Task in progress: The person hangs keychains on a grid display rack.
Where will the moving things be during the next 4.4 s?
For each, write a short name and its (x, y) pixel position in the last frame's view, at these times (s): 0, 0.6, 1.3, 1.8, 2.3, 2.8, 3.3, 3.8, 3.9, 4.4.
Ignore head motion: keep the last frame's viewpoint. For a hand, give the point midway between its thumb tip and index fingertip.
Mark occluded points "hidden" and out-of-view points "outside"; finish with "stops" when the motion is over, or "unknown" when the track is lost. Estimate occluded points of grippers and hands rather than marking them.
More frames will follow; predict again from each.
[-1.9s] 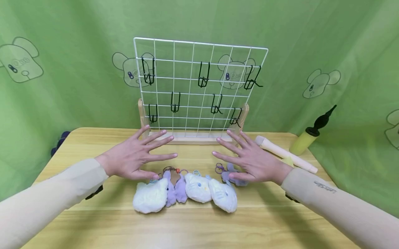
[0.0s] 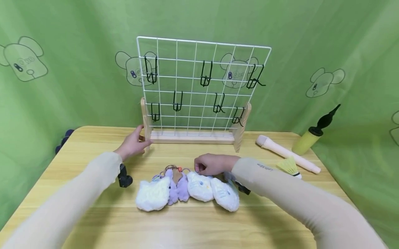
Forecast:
white plush cat keychain: (200, 187) (200, 187) (200, 187) (200, 187) (201, 183) (189, 164) (166, 127) (148, 109) (147, 108) (154, 105)
right hand: (209, 172) (207, 171) (209, 169) (212, 158) (214, 152) (204, 132) (183, 95) (160, 75) (159, 74) (163, 77)

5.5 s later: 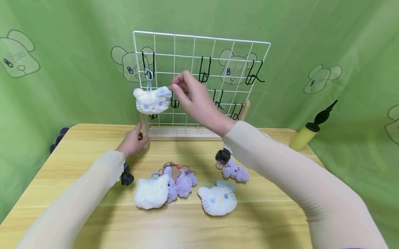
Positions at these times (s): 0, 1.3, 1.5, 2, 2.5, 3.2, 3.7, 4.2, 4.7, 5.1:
white plush cat keychain: (218, 199) (218, 199) (215, 201) (217, 202) (219, 204) (220, 157) (209, 117) (201, 105) (201, 102) (202, 101)
right hand: (183, 89) (219, 181) (219, 177) (221, 177) (224, 172) (232, 122) (224, 82) (218, 73) (218, 77) (221, 77)

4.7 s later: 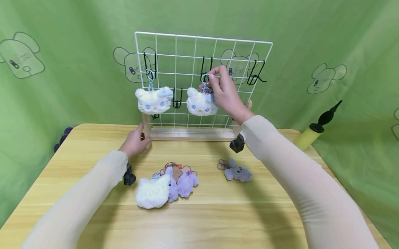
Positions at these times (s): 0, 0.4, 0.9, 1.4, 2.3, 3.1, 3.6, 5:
white plush cat keychain: (153, 192) (153, 192) (153, 192) (153, 192) (152, 194) (155, 189) (175, 170) (257, 113)
right hand: (219, 77) (223, 77) (215, 99) (171, 164) (167, 176) (173, 165) (189, 149) (279, 83)

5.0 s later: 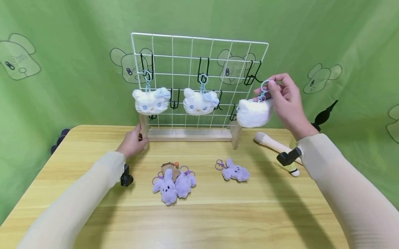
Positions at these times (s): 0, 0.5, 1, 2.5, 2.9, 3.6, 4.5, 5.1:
white plush cat keychain: (254, 113) (250, 107) (245, 105) stops
purple plush bunny keychain: (185, 185) (185, 185) (185, 185) (185, 185) (185, 185) (185, 185) (185, 185) (195, 172)
right hand: (275, 84) (271, 79) (265, 81) (231, 117) (200, 159) (195, 168) (200, 164) (201, 153)

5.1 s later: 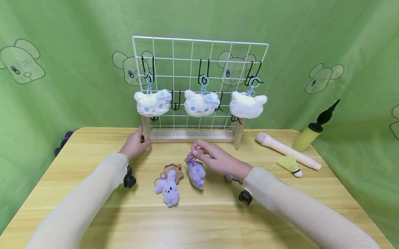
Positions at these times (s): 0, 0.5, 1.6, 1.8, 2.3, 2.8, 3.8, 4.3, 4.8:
purple plush bunny keychain: (196, 173) (182, 168) (176, 134) (174, 131) (175, 128) (176, 125) stops
right hand: (202, 154) (203, 144) (189, 111) (187, 109) (188, 112) (195, 122) (231, 163) stops

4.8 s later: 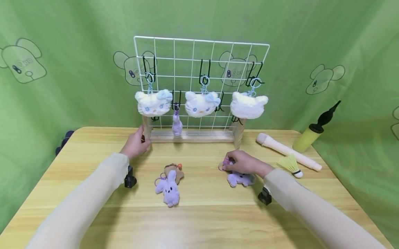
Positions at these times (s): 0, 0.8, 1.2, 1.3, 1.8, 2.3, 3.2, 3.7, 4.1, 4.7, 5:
purple plush bunny keychain: (241, 179) (236, 173) (225, 155) (224, 152) (224, 132) (221, 129) (216, 123) stops
right hand: (234, 166) (235, 157) (233, 140) (234, 135) (237, 114) (233, 113) (236, 122) (226, 145) (201, 160) (176, 167) (176, 166)

